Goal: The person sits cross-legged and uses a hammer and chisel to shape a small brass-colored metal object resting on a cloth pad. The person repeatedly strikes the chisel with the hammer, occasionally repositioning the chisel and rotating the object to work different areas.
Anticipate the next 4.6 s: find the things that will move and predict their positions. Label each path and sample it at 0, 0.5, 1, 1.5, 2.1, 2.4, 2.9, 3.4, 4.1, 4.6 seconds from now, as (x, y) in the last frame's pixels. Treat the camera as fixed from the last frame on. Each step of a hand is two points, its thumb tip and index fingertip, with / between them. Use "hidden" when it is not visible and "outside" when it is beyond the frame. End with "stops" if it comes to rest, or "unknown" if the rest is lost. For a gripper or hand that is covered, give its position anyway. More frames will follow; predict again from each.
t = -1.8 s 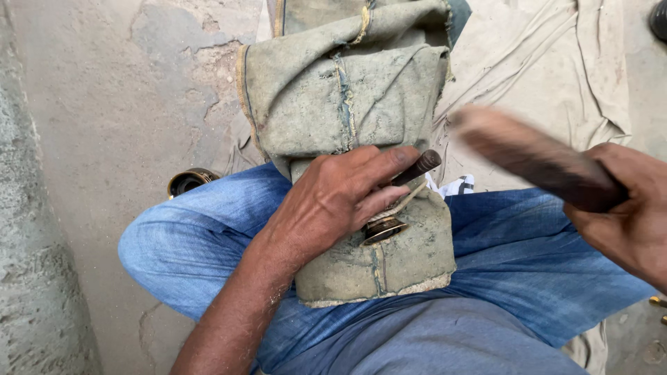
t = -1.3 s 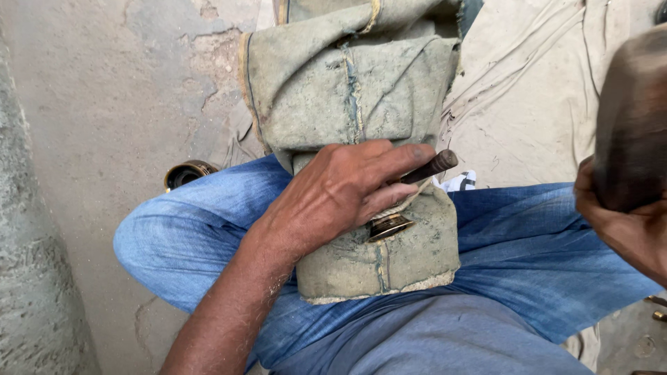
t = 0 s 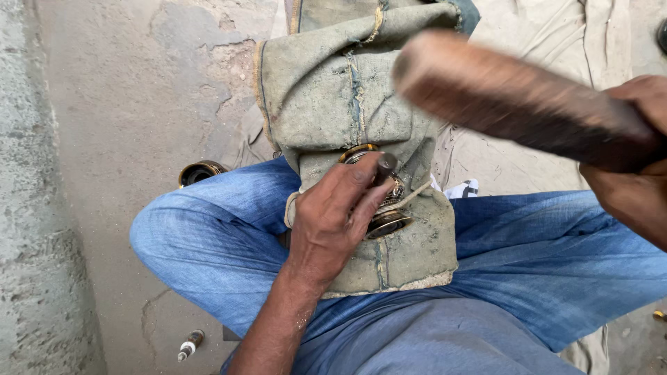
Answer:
wooden striking stick (mallet): (526, 102) (532, 112) (557, 120) (523, 160) (582, 145) (523, 156) (653, 155) (548, 115) (590, 74) (639, 83)
dark metal chisel: (382, 171) (386, 168) (391, 169) (394, 173) (400, 174) (396, 174) (398, 158) (389, 155) (376, 169) (373, 161)
left hand: (388, 188)/(377, 152) (391, 191)/(380, 151) (392, 192)/(388, 152) (393, 195)/(392, 156) (393, 197)/(398, 156) (392, 192)/(398, 156) (396, 186)/(401, 138) (391, 186)/(388, 138) (380, 195)/(377, 157) (380, 189)/(370, 143)
right hand: (576, 142)/(581, 125) (583, 150)/(586, 122) (589, 173)/(580, 148) (584, 180)/(582, 147) (597, 181)/(592, 159) (587, 177)/(601, 174) (596, 170)/(612, 179) (588, 144)/(580, 131) (585, 151)/(592, 143) (598, 155)/(606, 149)

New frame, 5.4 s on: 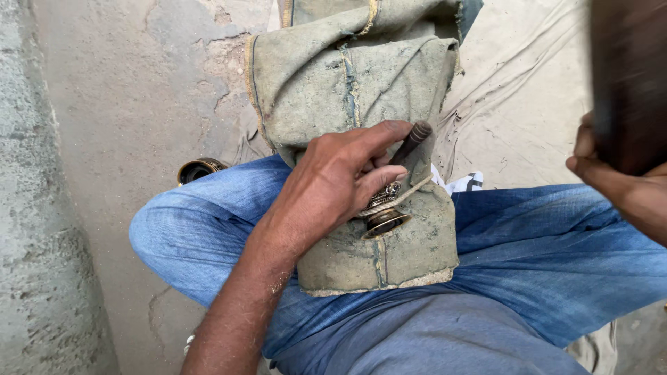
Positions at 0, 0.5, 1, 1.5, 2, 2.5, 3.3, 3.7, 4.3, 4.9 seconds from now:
wooden striking stick (mallet): (628, 78) (536, 133) (617, 118) (623, 138) (539, 97) (558, 103) (511, 115) (564, 106) (509, 125) (519, 95)
dark metal chisel: (407, 147) (405, 150) (423, 144) (421, 146) (358, 141) (403, 253) (332, 169) (362, 166) (373, 169) (375, 166)
small engraved brass vase: (378, 197) (378, 197) (378, 197) (378, 197) (378, 197) (377, 182) (391, 193) stops
left hand: (405, 176)/(408, 125) (398, 181)/(403, 137) (415, 174)/(424, 129) (413, 179)/(422, 139) (374, 175)/(369, 137) (382, 246)/(396, 210) (355, 189)/(347, 164) (379, 184)/(365, 153) (386, 184)/(369, 150) (388, 187)/(374, 149)
right hand: (562, 163)/(567, 169) (580, 167)/(562, 142) (548, 179)/(565, 170) (553, 169)/(569, 160) (541, 176)/(547, 142) (509, 159)/(523, 129) (481, 172)/(488, 148) (528, 169)/(554, 131) (599, 133)/(586, 101) (588, 139)/(593, 104)

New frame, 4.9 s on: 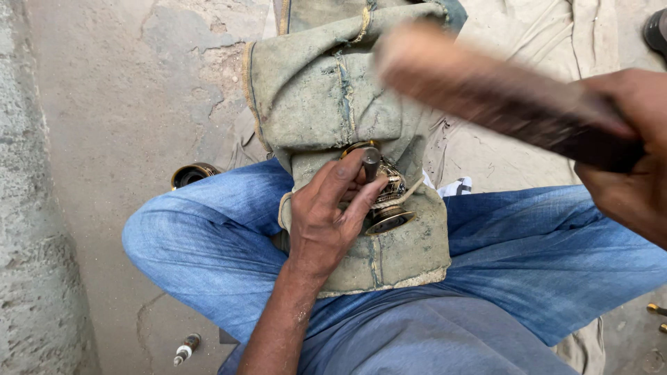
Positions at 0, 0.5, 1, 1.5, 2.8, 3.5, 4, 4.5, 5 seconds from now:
wooden striking stick (mallet): (505, 99) (527, 115) (498, 153) (510, 134) (634, 101) (550, 145) (570, 135) (527, 177) (550, 160)
dark metal chisel: (370, 167) (374, 168) (378, 174) (383, 167) (409, 158) (435, 154) stops
left hand: (382, 187)/(369, 149) (385, 188)/(373, 149) (386, 189)/(377, 149) (386, 189)/(380, 152) (411, 183)/(404, 145) (424, 178)/(428, 141) (426, 179)/(433, 140) (426, 180)/(436, 141) (424, 180)/(438, 145)
right hand: (571, 140)/(575, 106) (581, 156)/(562, 121) (573, 160)/(573, 123) (575, 153)/(570, 121) (550, 177)/(563, 164) (530, 229)/(545, 185) (541, 220)/(551, 188) (533, 234)/(551, 204) (534, 232)/(551, 208)

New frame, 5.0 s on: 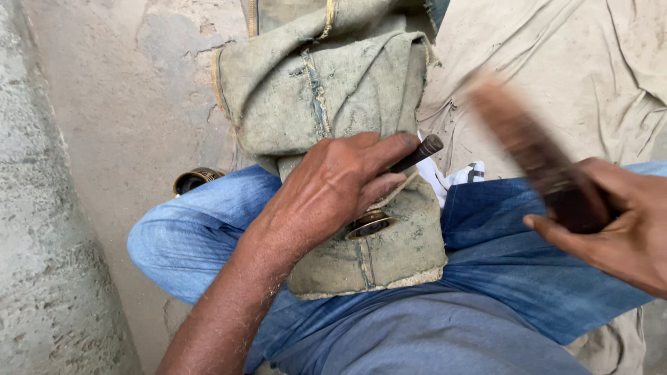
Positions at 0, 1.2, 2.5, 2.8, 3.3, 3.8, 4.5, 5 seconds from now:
wooden striking stick (mallet): (537, 154) (520, 187) (503, 138) (503, 138) (503, 138) (503, 138) (503, 138) (490, 130)
dark metal chisel: (414, 156) (416, 163) (412, 191) (414, 179) (414, 180) (414, 183) (305, 175) (305, 156)
left hand: (400, 182)/(413, 145) (406, 187)/(421, 152) (431, 215)/(418, 182) (428, 205)/(411, 172) (428, 206)/(411, 173) (429, 207)/(410, 174) (340, 186)/(326, 170) (332, 179)/(320, 157)
right hand: (537, 224)/(556, 198) (531, 245)/(550, 222) (463, 186)/(463, 176) (431, 182)/(423, 187) (416, 185)/(408, 186) (416, 171)/(407, 170) (473, 123)/(469, 114) (479, 156)/(503, 139)

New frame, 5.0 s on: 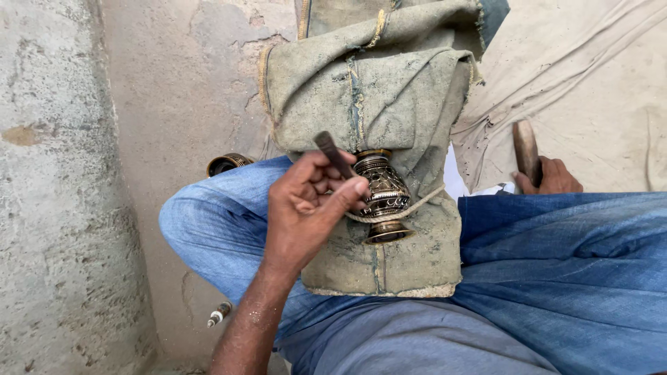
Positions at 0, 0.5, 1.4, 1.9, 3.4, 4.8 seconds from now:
wooden striking stick (mallet): (526, 154) (511, 160) (435, 189) (458, 167) (459, 192) (580, 201)
dark metal chisel: (337, 158) (370, 168) (379, 185) (387, 177) (396, 185) (398, 166)
left hand: (359, 184)/(351, 161) (382, 193)/(365, 151) (389, 201)/(376, 162) (391, 200)/(385, 161) (389, 206)/(398, 172) (402, 191)/(393, 151)
right hand: (510, 176)/(539, 162) (638, 116)/outside (596, 168)/(581, 126) (593, 164)/(586, 135) (563, 181)/(566, 158) (572, 200)/(614, 149)

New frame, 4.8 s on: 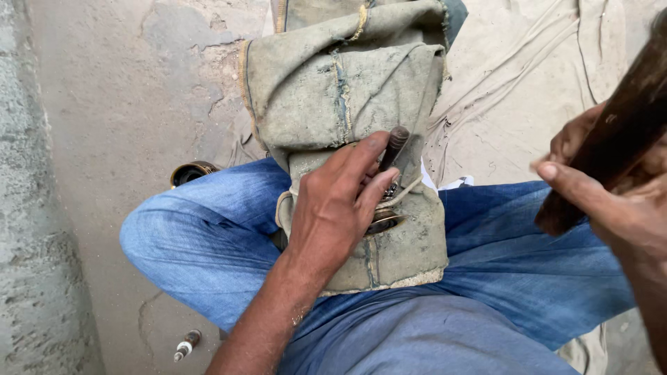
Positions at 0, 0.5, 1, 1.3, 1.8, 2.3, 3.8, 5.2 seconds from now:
wooden striking stick (mallet): (615, 130) (513, 83) (484, 100) (504, 140) (568, 112) (563, 134) (581, 140) (571, 113)
dark metal chisel: (392, 151) (388, 157) (397, 159) (400, 159) (404, 164) (407, 165) (408, 169) (423, 147)
left hand: (396, 176)/(386, 136) (392, 179)/(382, 140) (394, 182)/(390, 147) (396, 183)/(395, 143) (396, 190)/(402, 149) (397, 189)/(407, 148) (395, 193)/(412, 153) (412, 176)/(428, 132)
right hand: (545, 172)/(574, 125) (543, 157)/(532, 116) (534, 151)/(533, 116) (550, 165)/(548, 135) (555, 175)/(553, 150) (541, 171)/(554, 167) (545, 186)/(552, 158) (516, 166)/(529, 153)

